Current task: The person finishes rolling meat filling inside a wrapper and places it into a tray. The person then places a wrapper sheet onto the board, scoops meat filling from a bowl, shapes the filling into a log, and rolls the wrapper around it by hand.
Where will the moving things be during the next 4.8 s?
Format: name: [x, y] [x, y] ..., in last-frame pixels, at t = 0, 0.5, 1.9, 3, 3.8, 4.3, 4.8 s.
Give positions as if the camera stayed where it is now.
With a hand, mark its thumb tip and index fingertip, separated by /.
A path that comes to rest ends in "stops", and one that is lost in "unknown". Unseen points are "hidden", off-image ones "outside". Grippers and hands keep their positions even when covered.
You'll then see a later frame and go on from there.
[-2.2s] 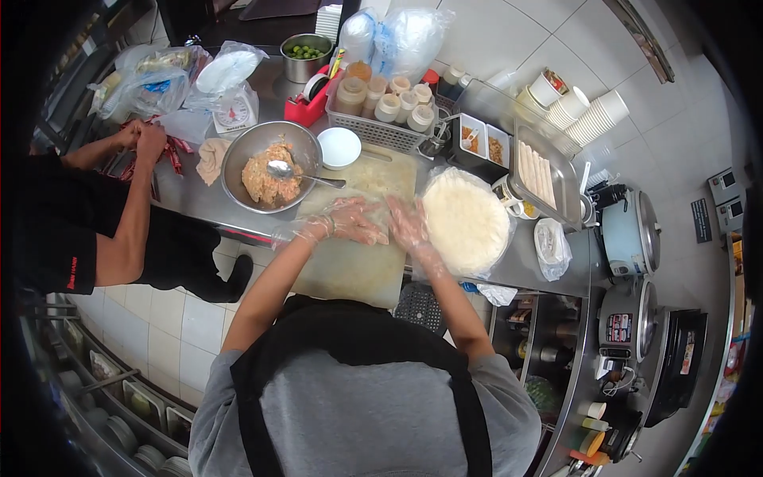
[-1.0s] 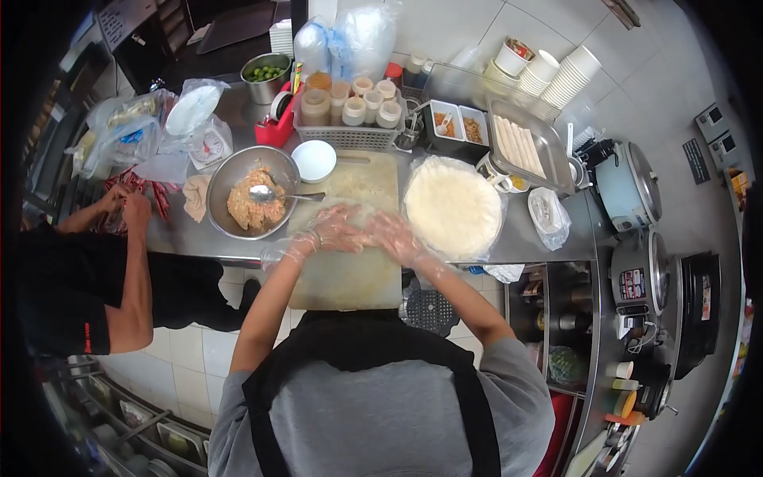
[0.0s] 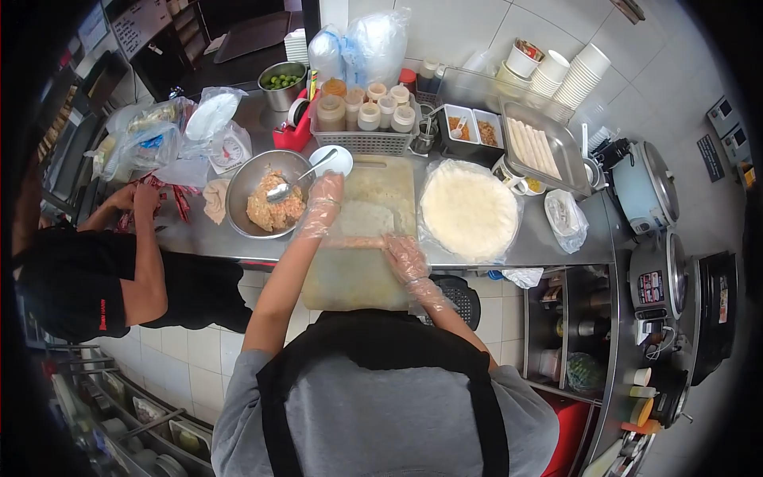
meat-filled spring roll wrapper: [356, 241] [354, 242] [333, 240] [346, 243] [354, 240] [350, 233] [354, 228]
left hand: [335, 181]/[335, 185] [338, 183]/[333, 180] [316, 258]/[313, 235] [331, 256]/[327, 234] [325, 242]/[318, 235] [324, 225]/[319, 218] [327, 242]/[337, 225]
right hand: [386, 252]/[387, 236] [387, 253]/[387, 236] [351, 248]/[348, 234] [321, 218]/[336, 201] [387, 243]/[389, 235] [379, 242]/[374, 225] [379, 236]/[378, 224]

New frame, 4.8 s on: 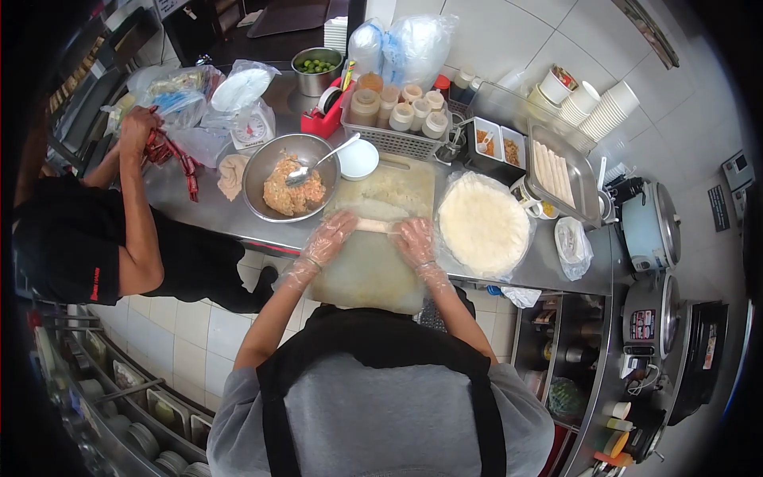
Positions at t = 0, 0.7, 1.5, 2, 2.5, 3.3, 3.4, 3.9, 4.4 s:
left hand: [342, 235]/[356, 221] [341, 236]/[349, 223] [336, 237]/[337, 228] [336, 234]/[336, 225] [336, 235]/[333, 226] [336, 235]/[332, 226] [336, 235]/[332, 226] [336, 233]/[332, 224] [343, 232]/[345, 217]
right hand: [396, 237]/[396, 226] [396, 240]/[398, 229] [372, 189]/[370, 183] [359, 179]/[359, 175] [373, 236]/[353, 222] [409, 246]/[390, 230] [418, 246]/[399, 233] [395, 244]/[381, 222] [403, 237]/[407, 233]

